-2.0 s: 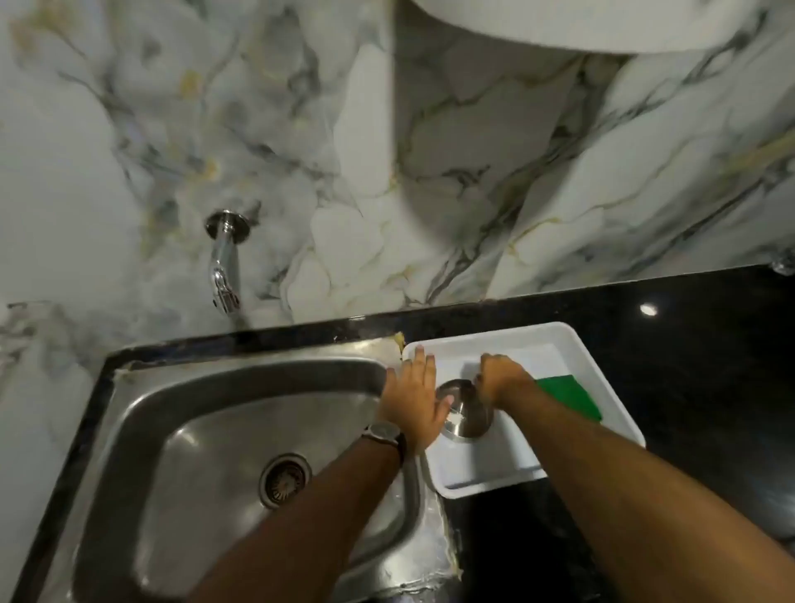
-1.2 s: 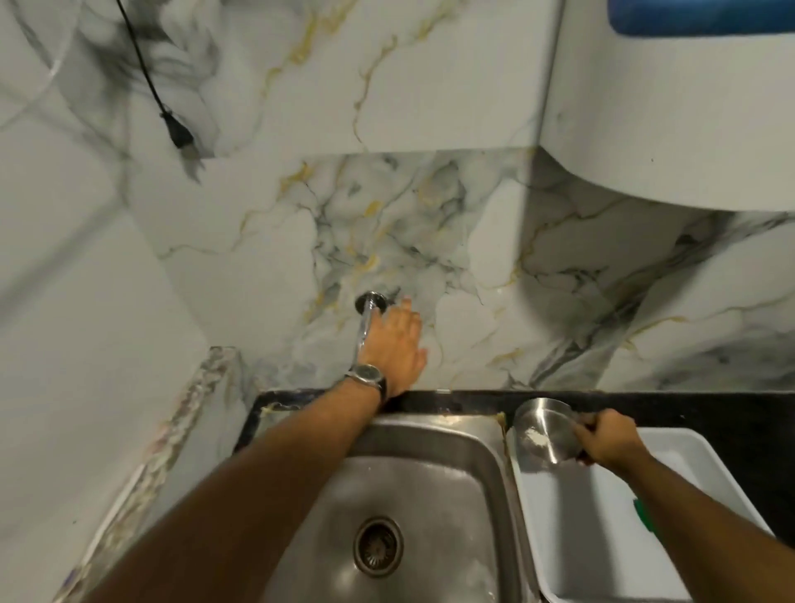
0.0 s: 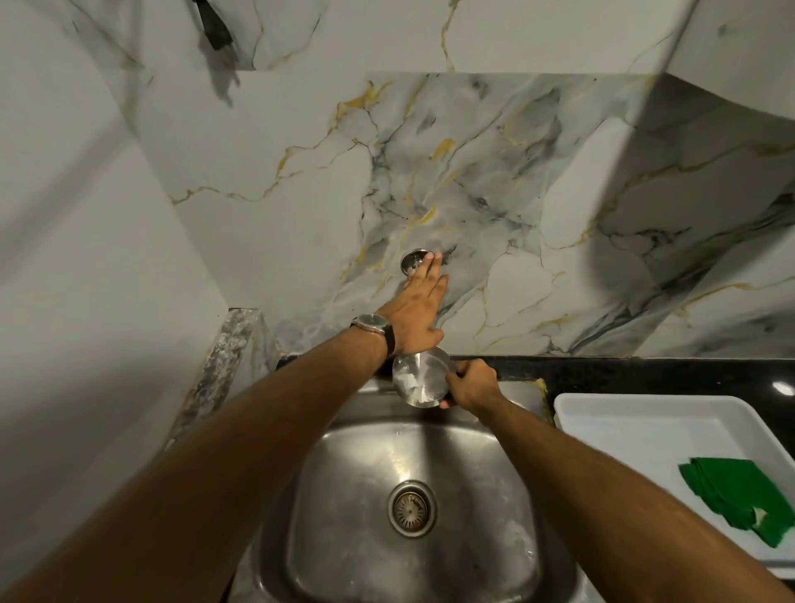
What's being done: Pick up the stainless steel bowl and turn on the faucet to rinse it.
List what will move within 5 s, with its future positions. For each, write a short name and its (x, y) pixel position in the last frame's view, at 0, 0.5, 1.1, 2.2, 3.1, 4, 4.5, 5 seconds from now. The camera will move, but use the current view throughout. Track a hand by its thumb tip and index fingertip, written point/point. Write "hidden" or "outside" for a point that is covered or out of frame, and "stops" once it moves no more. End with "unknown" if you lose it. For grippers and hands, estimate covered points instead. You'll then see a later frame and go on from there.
stainless steel bowl: (422, 377) (426, 380) (436, 394) (442, 418) (453, 434) (439, 430) (438, 417) (448, 431)
right hand: (453, 377)/(449, 385) (455, 378)/(453, 384) (465, 390)/(462, 394) (473, 419)/(470, 418) (480, 441)/(475, 448) (467, 426)/(443, 386) (449, 429)/(427, 409) (475, 423)/(472, 416)

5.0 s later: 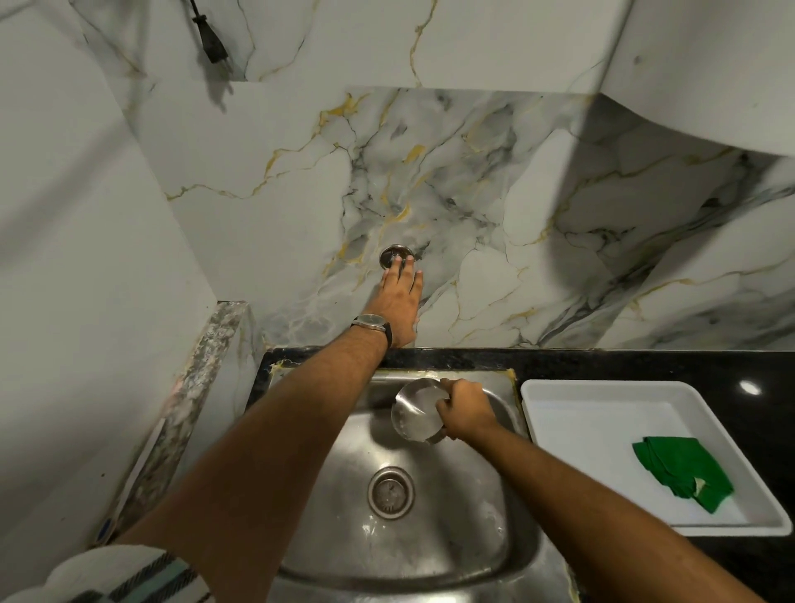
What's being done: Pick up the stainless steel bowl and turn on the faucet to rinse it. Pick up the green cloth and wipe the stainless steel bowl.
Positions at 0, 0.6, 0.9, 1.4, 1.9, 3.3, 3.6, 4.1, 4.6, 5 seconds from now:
stainless steel bowl: (421, 410) (458, 391) (509, 394) (547, 423) (563, 429) (484, 377) (478, 383) (504, 409) (532, 426) (526, 423)
green cloth: (683, 469) (683, 469) (683, 469) (682, 456) (687, 440) (466, 405) (470, 417) (507, 460) (516, 429) (521, 422)
left hand: (413, 316)/(417, 268) (448, 338)/(439, 312) (488, 385)/(483, 390) (520, 409)/(524, 421) (533, 423)/(532, 432) (465, 374)/(464, 387) (466, 373)/(457, 384) (486, 387)/(479, 401) (514, 408)/(502, 419) (513, 419)/(501, 424)
right hand: (445, 402)/(444, 396) (492, 394)/(477, 376) (550, 397)/(543, 377) (685, 467)/(715, 453) (700, 452)/(705, 451) (490, 415)/(483, 382) (493, 438)/(473, 395) (526, 492)/(511, 449) (532, 423)/(511, 418) (543, 432)/(540, 398)

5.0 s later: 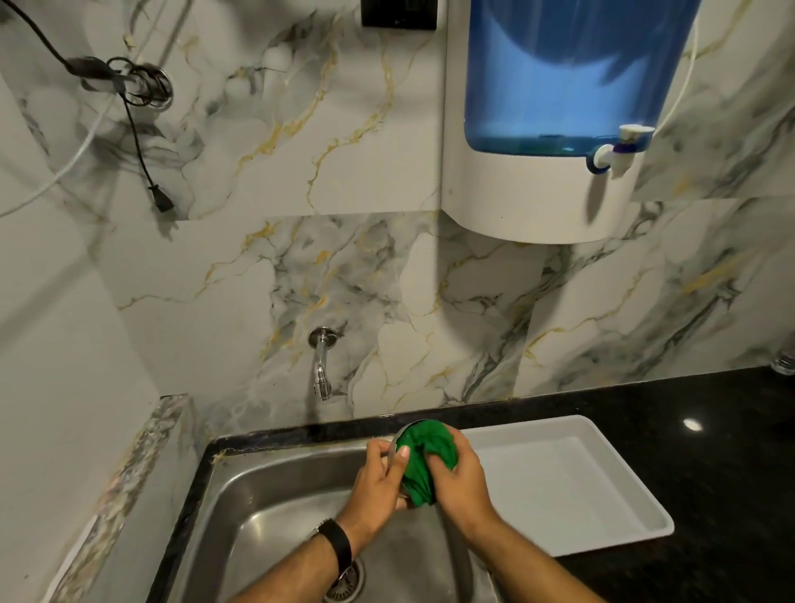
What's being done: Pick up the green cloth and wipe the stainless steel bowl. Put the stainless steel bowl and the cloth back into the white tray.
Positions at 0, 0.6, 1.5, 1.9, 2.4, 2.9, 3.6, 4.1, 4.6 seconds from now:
stainless steel bowl: (419, 453) (420, 457) (411, 493) (412, 463) (406, 447) (419, 437) (426, 438) (394, 441) (385, 476)
green cloth: (425, 458) (427, 470) (404, 471) (445, 468) (437, 443) (428, 487) (424, 499) (441, 516) (563, 502)
left hand: (406, 450)/(401, 458) (404, 436)/(400, 452) (403, 468)/(410, 470) (396, 456)/(402, 443) (391, 433)/(403, 421) (398, 423)/(395, 411) (413, 404)/(413, 419) (369, 416)/(381, 428) (363, 448)/(373, 457)
right hand: (433, 458)/(428, 430) (430, 475)/(436, 468) (422, 496)/(401, 449) (441, 473)/(438, 456) (431, 466)/(436, 422) (412, 481)/(421, 466) (416, 510)/(412, 479) (438, 524)/(433, 511) (574, 501)/(558, 494)

